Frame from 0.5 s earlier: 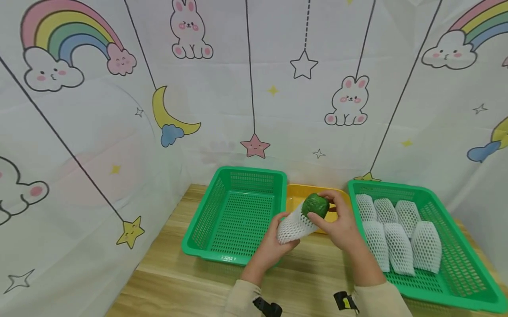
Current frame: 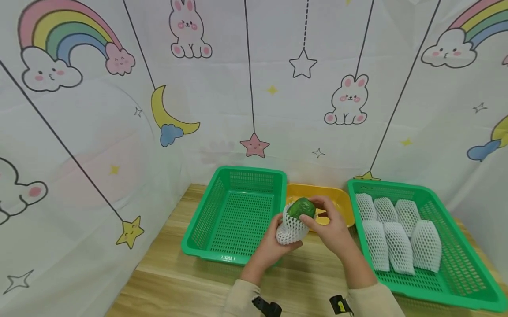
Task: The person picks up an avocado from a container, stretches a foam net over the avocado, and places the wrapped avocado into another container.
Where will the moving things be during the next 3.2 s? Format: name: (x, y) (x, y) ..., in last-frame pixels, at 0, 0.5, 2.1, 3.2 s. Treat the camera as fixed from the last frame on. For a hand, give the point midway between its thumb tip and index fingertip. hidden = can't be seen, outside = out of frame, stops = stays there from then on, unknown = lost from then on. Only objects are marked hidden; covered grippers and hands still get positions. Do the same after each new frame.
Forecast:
green avocado: (300, 212) (310, 207) (314, 231) (415, 269)
white foam net sleeve: (291, 230) (310, 235) (316, 235) (418, 270)
left hand: (290, 225) (310, 212) (305, 200) (275, 246)
right hand: (300, 207) (307, 196) (319, 207) (409, 255)

